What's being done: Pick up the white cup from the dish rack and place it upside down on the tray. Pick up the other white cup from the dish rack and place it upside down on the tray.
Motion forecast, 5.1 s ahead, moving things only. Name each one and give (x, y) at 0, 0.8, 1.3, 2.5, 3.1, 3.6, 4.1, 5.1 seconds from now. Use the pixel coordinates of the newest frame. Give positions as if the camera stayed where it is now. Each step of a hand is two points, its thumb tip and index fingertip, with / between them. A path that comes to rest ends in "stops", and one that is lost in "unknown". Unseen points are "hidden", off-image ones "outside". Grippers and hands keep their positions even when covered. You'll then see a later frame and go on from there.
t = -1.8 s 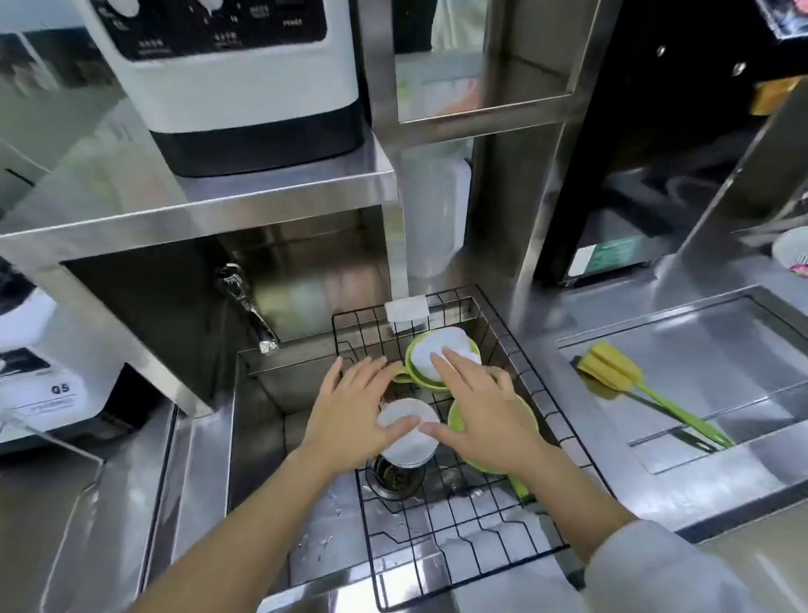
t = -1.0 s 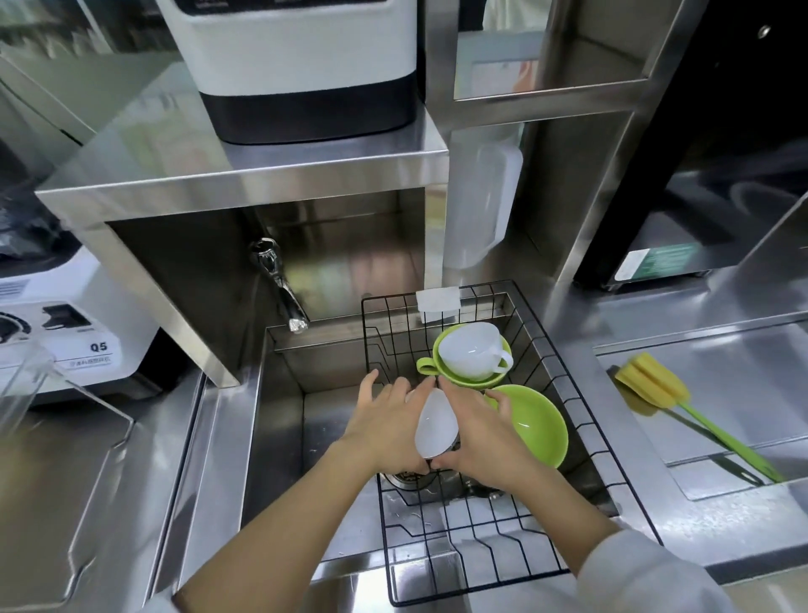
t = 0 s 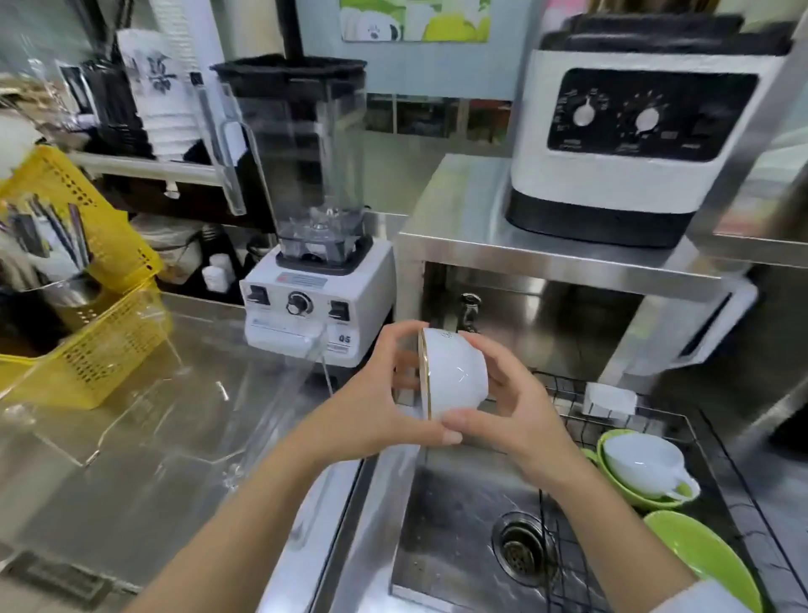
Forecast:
white cup with gold rim: (452, 374) (160, 335) (178, 329) (171, 333) stops
plain white cup: (646, 463) (646, 463) (646, 463) (646, 463) (646, 463) (648, 458) (645, 427) (332, 353)
left hand: (461, 440)/(440, 327) (114, 366)/(121, 298) (146, 345)/(133, 300) (421, 383)/(434, 311) (648, 476)/(647, 431) (643, 464)/(644, 468) (629, 407)/(647, 420) (327, 347)/(329, 304)
right hand: (443, 426)/(451, 339) (78, 364)/(112, 293) (119, 346)/(134, 297) (417, 371)/(447, 316) (663, 485)/(691, 456) (671, 479)/(676, 472) (645, 453)/(662, 411) (291, 407)/(320, 310)

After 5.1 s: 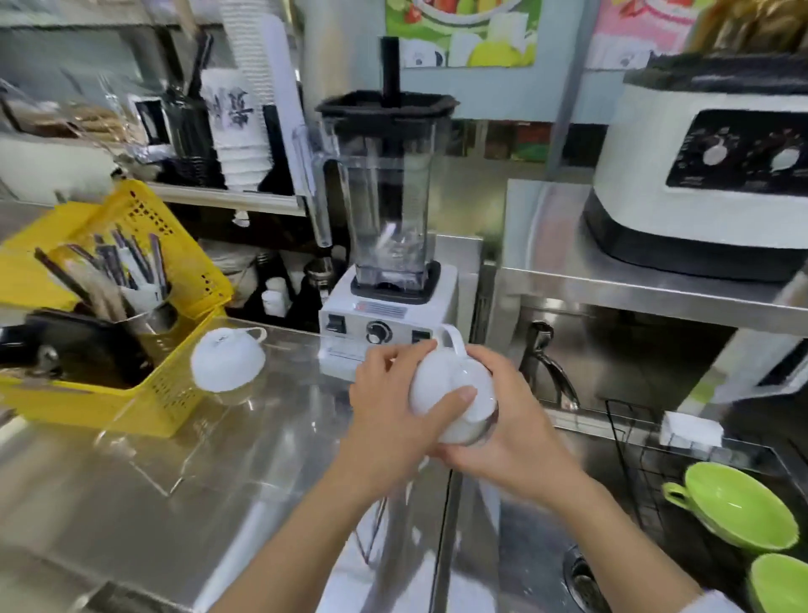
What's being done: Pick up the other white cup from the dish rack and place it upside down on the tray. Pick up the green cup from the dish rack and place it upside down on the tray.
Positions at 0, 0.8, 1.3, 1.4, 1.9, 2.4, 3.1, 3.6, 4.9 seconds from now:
plain white cup: (452, 393) (306, 362) (313, 356) stops
green cup: (783, 585) (783, 585) (783, 585) (783, 585) (783, 585) (783, 585) (760, 586) (785, 543) (327, 396)
left hand: (471, 393)/(446, 343) (308, 375)/(292, 350) (315, 359)/(304, 325) (346, 360)/(332, 326) (667, 458)/(625, 406) outside/(760, 523) (708, 579)/(710, 553) (761, 471)/(751, 501) (329, 454)/(306, 338)
right hand: (422, 452)/(448, 352) (285, 395)/(300, 335) (303, 377)/(323, 297) (333, 374)/(351, 294) (645, 471)/(680, 391) (787, 582)/outside outside outside (324, 465)/(326, 347)

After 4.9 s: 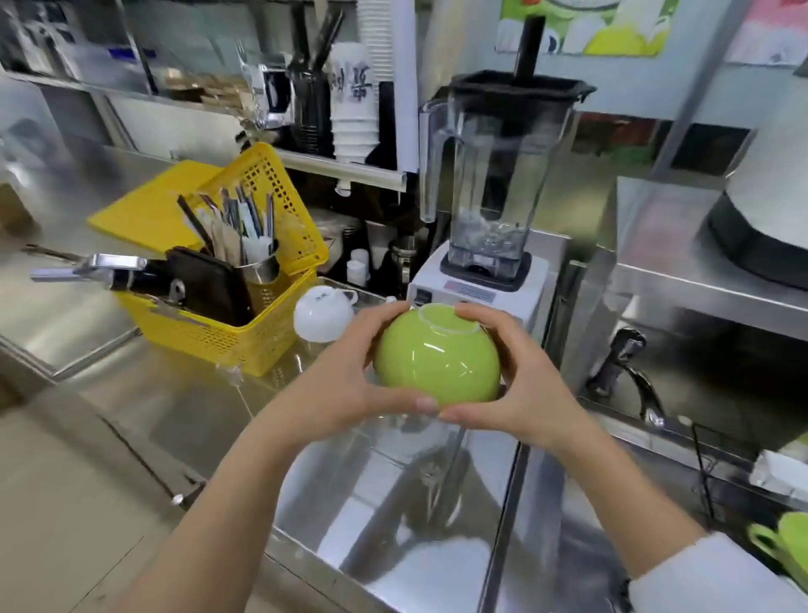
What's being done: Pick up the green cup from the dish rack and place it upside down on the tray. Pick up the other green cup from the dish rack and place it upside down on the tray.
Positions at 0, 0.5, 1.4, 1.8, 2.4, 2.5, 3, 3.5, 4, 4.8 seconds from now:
green cup: (437, 358) (325, 356) (339, 371) (340, 373) (329, 372) stops
green cup: (790, 545) (790, 545) (790, 545) (790, 545) (790, 545) (790, 545) outside (782, 557) outside (583, 383)
left hand: (443, 408)/(423, 301) (342, 405)/(304, 312) (350, 412)/(322, 333) (348, 401)/(325, 330) (666, 460)/(639, 380) (749, 499)/(711, 414) outside (778, 558)/(774, 553) outside (604, 407)/(559, 358)
right hand: (437, 417)/(448, 311) (335, 407)/(316, 304) (339, 423)/(310, 327) (341, 412)/(313, 324) (617, 452)/(627, 359) (697, 487)/(714, 397) outside outside outside (632, 433)/(620, 334)

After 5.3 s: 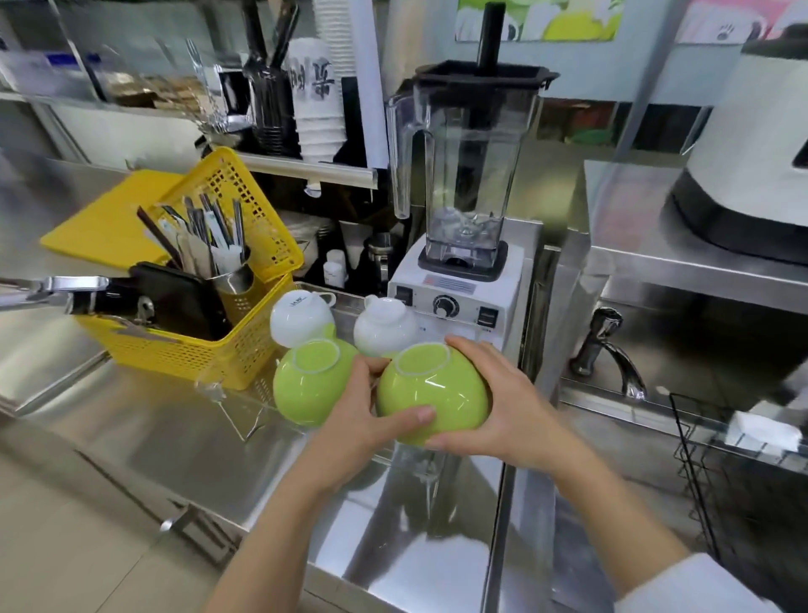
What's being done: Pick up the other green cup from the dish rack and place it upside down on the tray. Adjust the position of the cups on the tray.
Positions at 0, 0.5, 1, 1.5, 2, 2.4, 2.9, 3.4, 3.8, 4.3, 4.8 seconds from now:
green cup: (433, 392) (420, 397) (407, 398) (402, 405) stops
left hand: (432, 421)/(406, 367) (416, 422)/(401, 370) (402, 424)/(386, 356) (405, 432)/(385, 364) (406, 428)/(382, 353) (393, 414)/(384, 358) (353, 329)/(337, 298) (371, 297)/(346, 288) (420, 318)/(364, 307) (420, 335)/(376, 310) (398, 359)/(391, 302)
right hand: (425, 448)/(433, 332) (404, 450)/(421, 340) (382, 445)/(412, 350) (372, 457)/(397, 362) (379, 451)/(394, 364) (378, 456)/(399, 359) (435, 374)/(455, 311) (409, 314)/(414, 295) (411, 306)/(417, 297) (419, 314)/(423, 307) (439, 302)/(432, 293)

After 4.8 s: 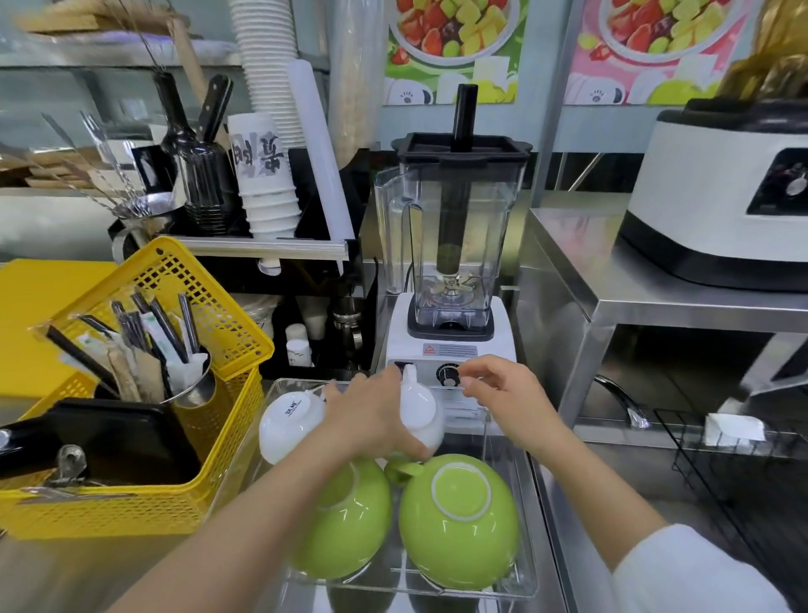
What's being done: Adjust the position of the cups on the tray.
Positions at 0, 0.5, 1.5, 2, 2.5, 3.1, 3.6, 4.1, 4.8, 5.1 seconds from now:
white cup with gold rim: (292, 426) (292, 426) (292, 426) (292, 426) (301, 416) (301, 412) stops
plain white cup: (418, 416) (432, 417) (442, 424) (415, 434) stops
green cup: (341, 516) (341, 516) (341, 516) (341, 516) (341, 516) (341, 516) (341, 516) (341, 516) (326, 505) (305, 502)
left hand: (433, 454)/(401, 385) (419, 454)/(448, 373) (452, 447)/(464, 380) (373, 383)/(341, 347) (332, 435)/(288, 381) (305, 435)/(302, 379) (282, 432)/(285, 363) (395, 490)/(341, 430) (366, 531)/(320, 428) (308, 564)/(314, 438)
right hand: (461, 378)/(453, 371) (468, 389)/(444, 368) (476, 420)/(486, 418) (423, 375)/(416, 364) (349, 379)/(336, 376) (336, 399)/(347, 397) (330, 412)/(345, 403) (371, 399)/(372, 394) (362, 434)/(331, 416) (341, 458)/(337, 442)

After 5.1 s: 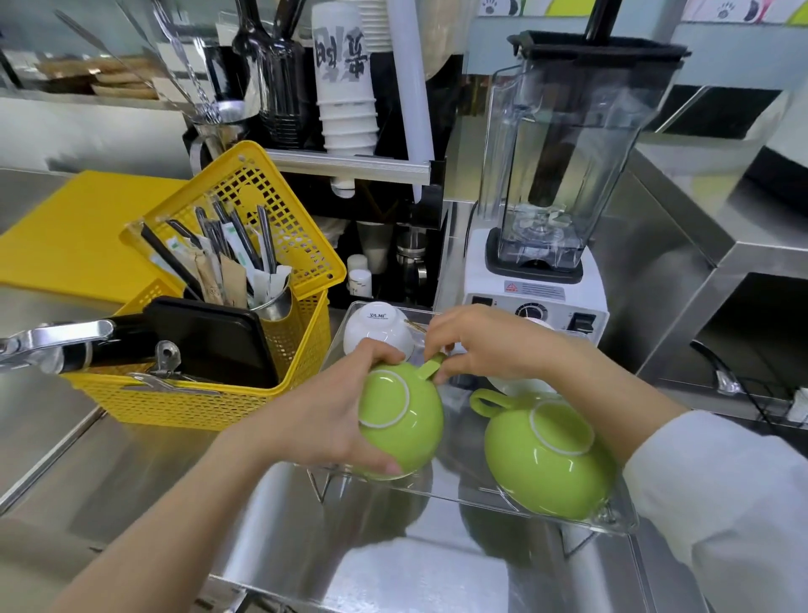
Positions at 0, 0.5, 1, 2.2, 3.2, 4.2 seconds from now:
green cup: (394, 417) (396, 412) (377, 421) (370, 419) stops
green cup: (550, 454) (550, 454) (550, 454) (561, 453) (568, 448) (549, 433)
left hand: (405, 471)/(407, 357) (406, 452)/(425, 358) (404, 465)/(416, 370) (619, 511)/(537, 402) (625, 520)/(559, 426) (648, 493)/(523, 380)
right hand: (429, 380)/(423, 365) (424, 397)/(451, 382) (409, 420)/(439, 406) (531, 397)/(542, 396) (518, 366)/(523, 390) (546, 351)/(587, 377)

